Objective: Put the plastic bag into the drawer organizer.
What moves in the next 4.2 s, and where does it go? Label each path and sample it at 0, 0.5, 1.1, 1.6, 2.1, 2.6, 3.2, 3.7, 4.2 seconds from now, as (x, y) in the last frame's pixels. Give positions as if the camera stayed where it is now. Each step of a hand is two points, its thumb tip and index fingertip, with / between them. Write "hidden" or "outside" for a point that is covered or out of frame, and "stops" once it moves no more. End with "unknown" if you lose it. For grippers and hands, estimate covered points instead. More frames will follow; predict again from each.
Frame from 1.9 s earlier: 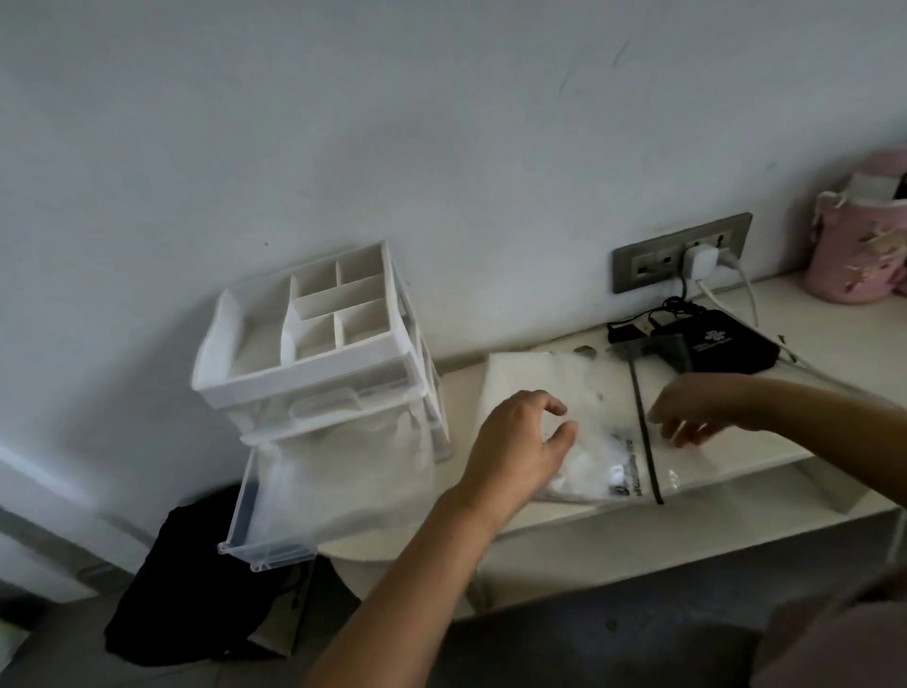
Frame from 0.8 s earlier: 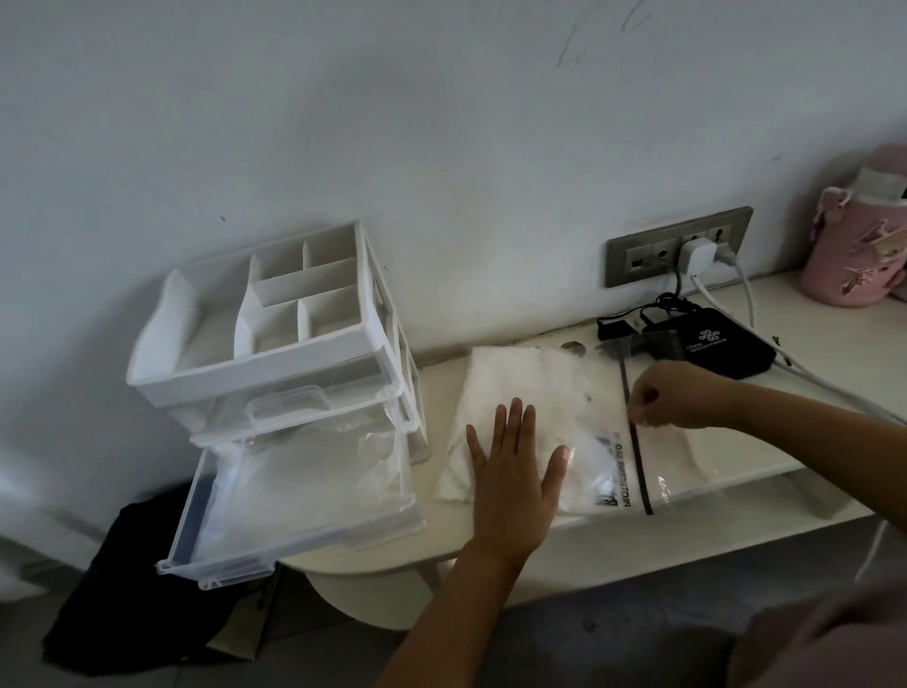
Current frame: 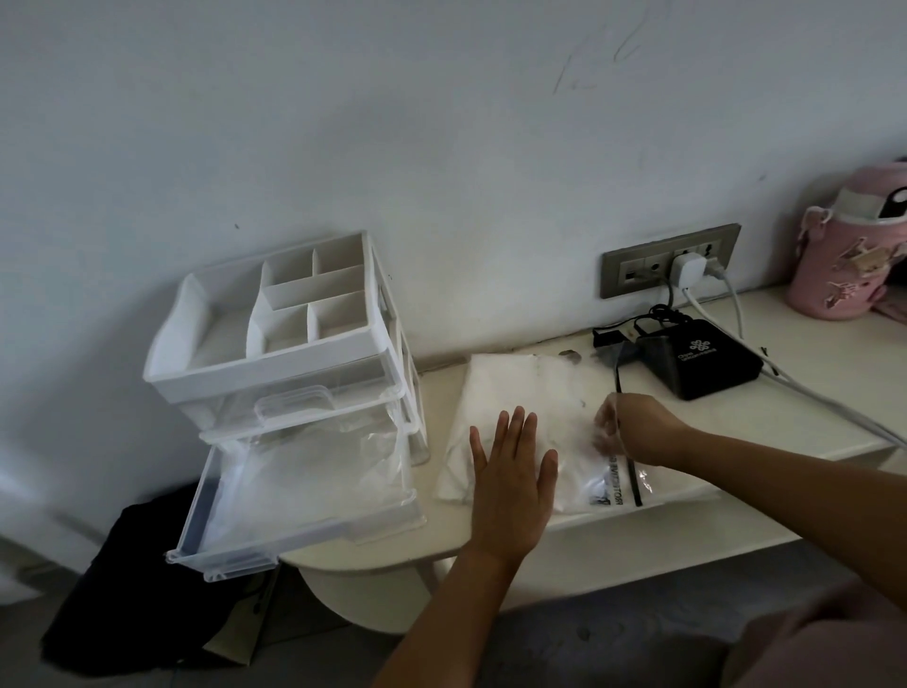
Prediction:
clear disposable plastic glove: hidden (607, 407) (683, 362) (637, 365) (647, 391) (585, 433) (523, 391) (367, 436) (230, 469)
left hand: (552, 444)/(533, 420) (547, 442)/(523, 431) (545, 411)/(534, 401) (607, 362)/(587, 348) (583, 372)/(584, 378) (570, 371)/(544, 412) (519, 301)/(506, 324) (378, 308)/(398, 312) (203, 370)/(218, 370)
right hand: (594, 437)/(599, 434) (632, 398)/(620, 391) (668, 283)/(640, 281) (645, 294)/(634, 282) (681, 309)/(668, 300) (592, 444)/(590, 394) (621, 425)/(610, 395) (471, 369)/(457, 331) (351, 394)/(344, 395)

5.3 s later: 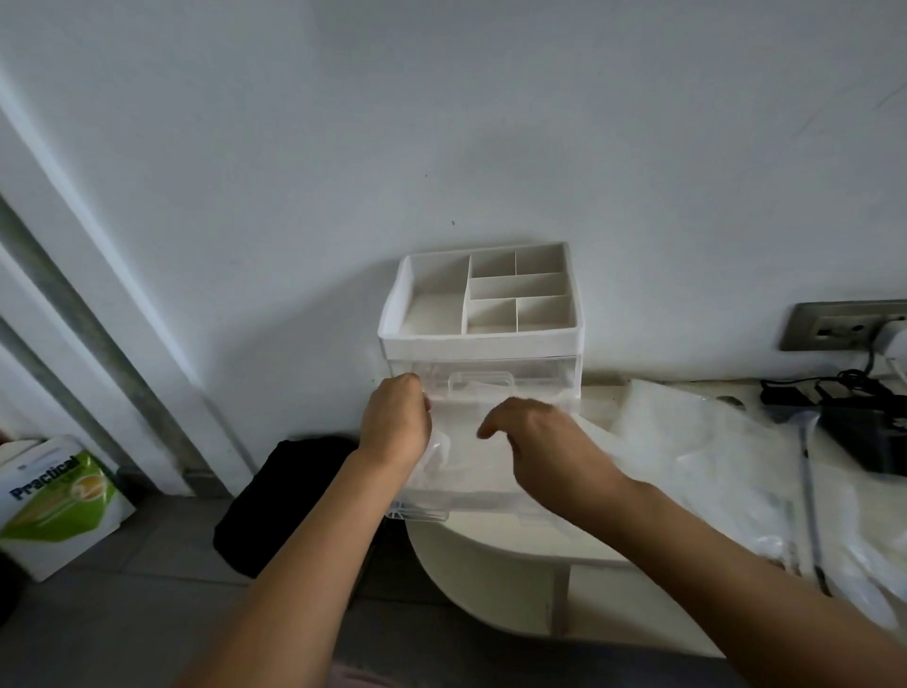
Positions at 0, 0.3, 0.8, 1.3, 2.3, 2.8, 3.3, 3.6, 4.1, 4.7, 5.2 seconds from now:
clear disposable plastic glove: (465, 440) (459, 451) (480, 455) (490, 450) (485, 450) (485, 450) (485, 450) (485, 450) (485, 450) (485, 450) hidden
clear disposable plastic glove: (857, 546) (857, 546) (857, 546) (857, 546) (857, 546) (857, 546) (857, 546) (862, 538) outside (821, 458) (649, 500)
left hand: (414, 402)/(421, 408) (409, 402)/(417, 402) (475, 468)/(457, 430) (514, 467)/(496, 431) (603, 457)/(577, 439) (669, 396)/(640, 410) (772, 514)/(733, 476) (785, 506)/(719, 454) (720, 421)/(764, 455) (664, 348)/(696, 411) (635, 394)/(645, 394)
right hand: (516, 434)/(473, 418) (496, 459)/(463, 433) (480, 484)/(468, 432) (502, 435)/(497, 405) (799, 471)/(789, 479) (854, 511)/(889, 507) (816, 515)/(837, 471) (823, 495)/(828, 489) outside (843, 453)/(906, 469) (663, 474)/(606, 397)

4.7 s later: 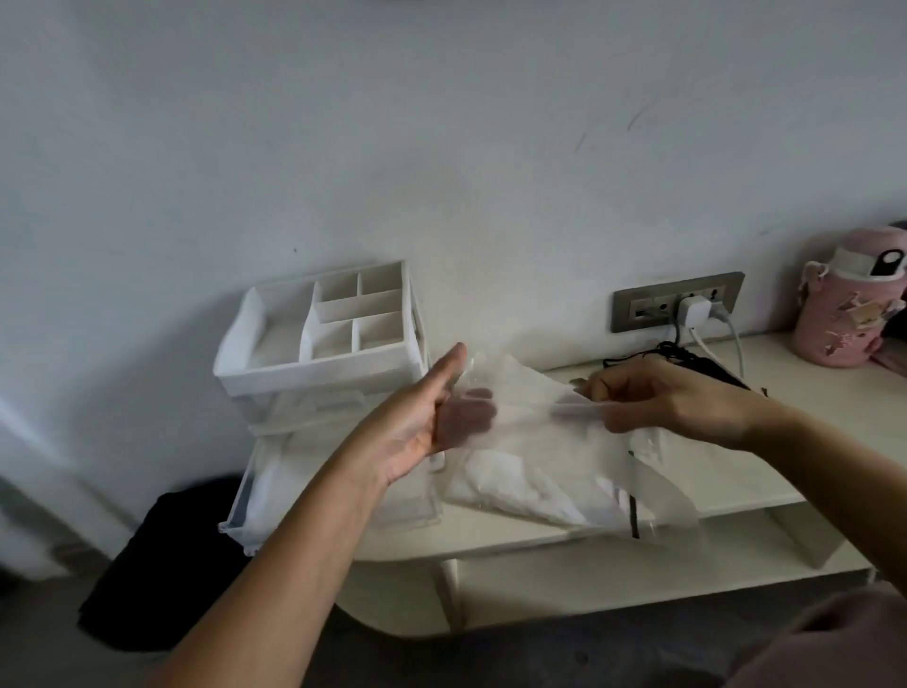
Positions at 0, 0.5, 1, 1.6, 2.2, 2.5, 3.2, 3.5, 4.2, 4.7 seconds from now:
clear disposable plastic glove: (560, 433) (406, 499) (322, 458) (311, 476) (328, 474) (343, 477) stops
left hand: (465, 353)/(498, 403) (420, 402)/(425, 401) (278, 415)/(277, 428) (278, 436)/(275, 447) (310, 425)/(308, 433) (349, 472)/(316, 440) (346, 452)/(325, 434) (489, 426)/(468, 443) (546, 470)/(526, 444) (539, 462)/(514, 440)
right hand: (594, 422)/(630, 428) (436, 471)/(413, 405) (391, 413)/(406, 420) (336, 460)/(286, 463) (342, 502)/(333, 445) (339, 507)/(343, 442) (476, 427)/(481, 425) (632, 424)/(628, 433) (614, 463)/(608, 458) (578, 461)/(600, 482)

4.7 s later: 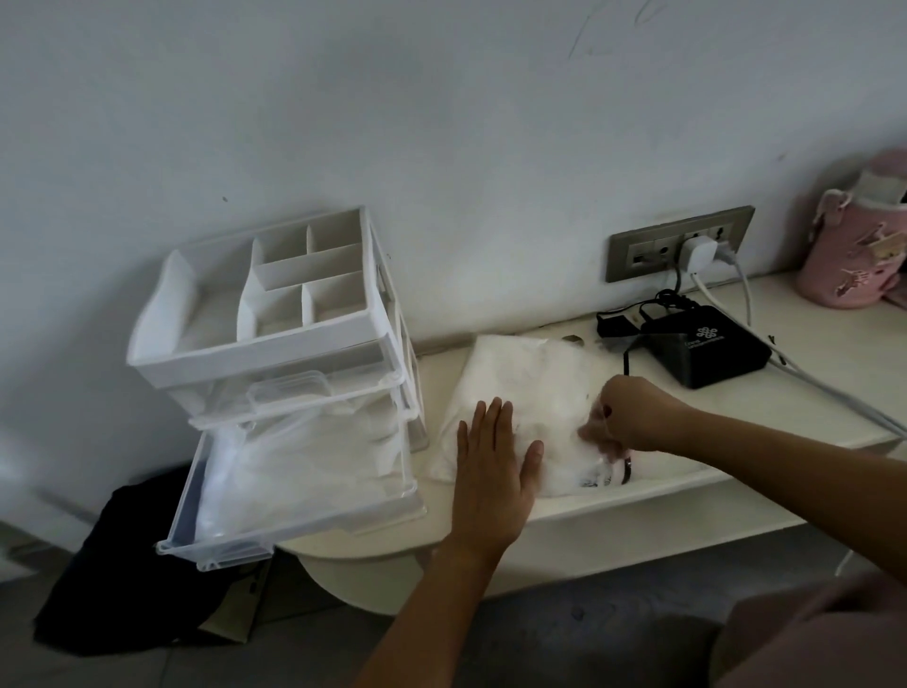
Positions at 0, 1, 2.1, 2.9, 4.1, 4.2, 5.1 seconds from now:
clear disposable plastic glove: hidden hidden (608, 396) (615, 387) (649, 344) (645, 345) (520, 319)
left hand: (536, 436)/(506, 410) (540, 439)/(497, 397) (591, 400)/(601, 344) (551, 447)/(585, 407) (621, 316)/(635, 331) (627, 319)/(650, 321) (496, 291)/(506, 300)
right hand: (579, 430)/(605, 453) (597, 388)/(596, 389) (598, 368)/(601, 372) (642, 363)/(642, 360) (669, 288)/(663, 294) (642, 328)/(646, 322) (653, 339)/(656, 351)

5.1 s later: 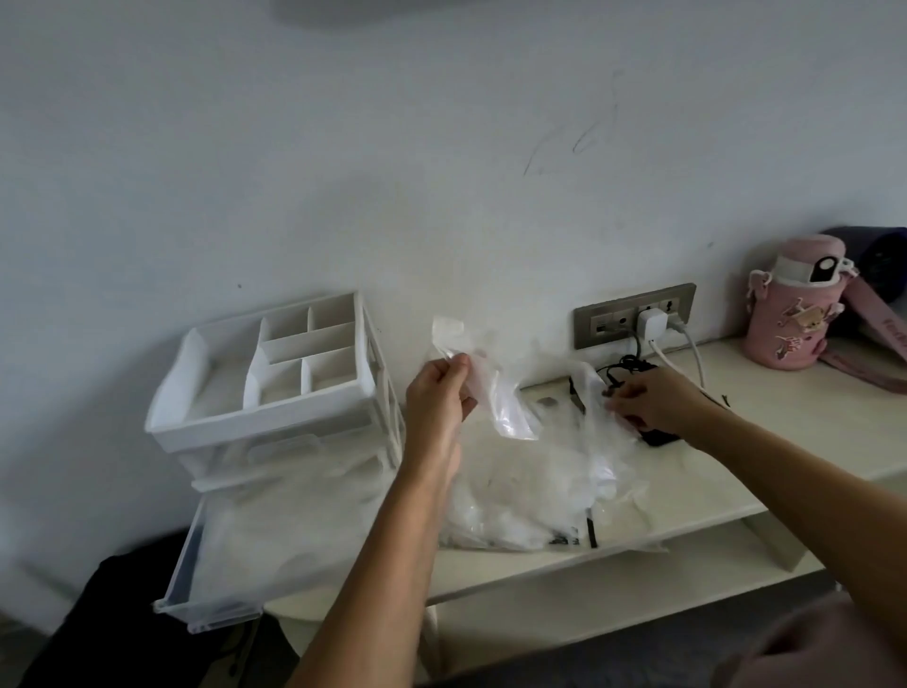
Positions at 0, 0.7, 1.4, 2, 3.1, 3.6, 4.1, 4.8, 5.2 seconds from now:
clear disposable plastic glove: (489, 386) (403, 426) (337, 455) (285, 481) (256, 528) (274, 536) (296, 519) (289, 528) (289, 528)
clear disposable plastic glove: (598, 433) (603, 469) stops
left hand: (468, 362)/(476, 369) (415, 365)/(428, 382) (272, 398)/(334, 437) (262, 422)/(264, 428) (241, 482)/(225, 499) (253, 463)/(249, 469) (313, 530)/(283, 496) (307, 534)/(283, 496) (431, 471)/(397, 499)
right hand: (610, 401)/(615, 411) (409, 433)/(413, 405) (373, 436)/(340, 397) (358, 422)/(349, 453) (277, 518)/(249, 495) (283, 568)/(276, 502) (316, 529)/(322, 467) (335, 477)/(347, 490) (581, 428)/(606, 444)

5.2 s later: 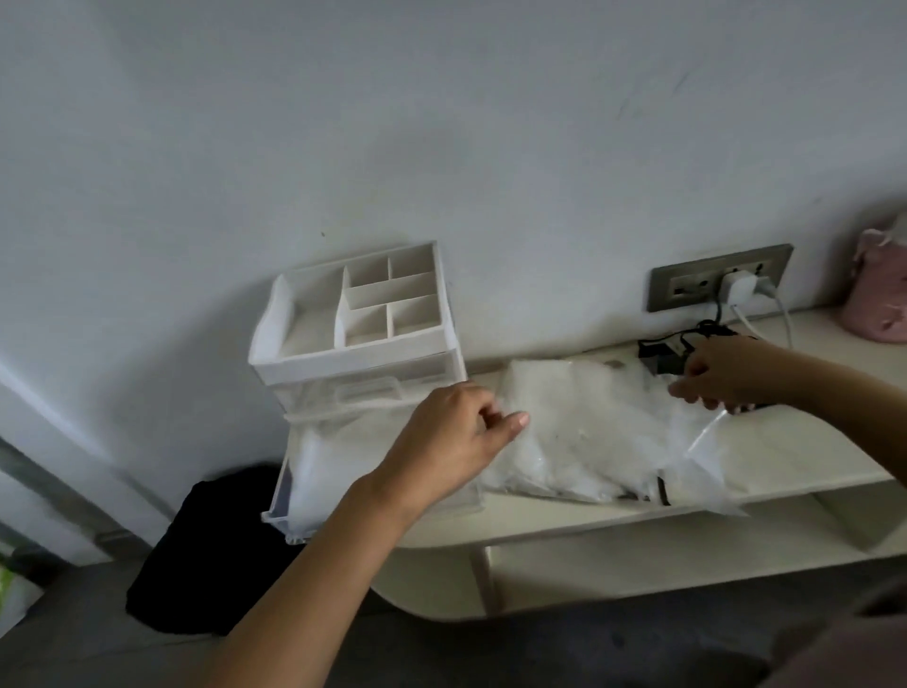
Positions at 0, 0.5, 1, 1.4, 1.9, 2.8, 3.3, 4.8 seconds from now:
clear disposable plastic glove: (687, 440) (687, 440) (722, 409) (721, 378) (617, 376) (486, 449) (436, 483) (387, 444)
left hand: (522, 414)/(486, 439) (655, 473)/(618, 425) (656, 491)/(617, 429) (605, 412)/(607, 384) (554, 309)/(588, 347) (470, 428)/(490, 372) (407, 416)/(444, 355) (353, 389)/(358, 397)
right hand: (665, 388)/(693, 405) (756, 452)/(778, 431) (743, 340)/(722, 372) (699, 356)/(697, 341) (575, 416)/(562, 358) (499, 426)/(486, 335) (470, 444)/(455, 448) (456, 406)/(457, 411)

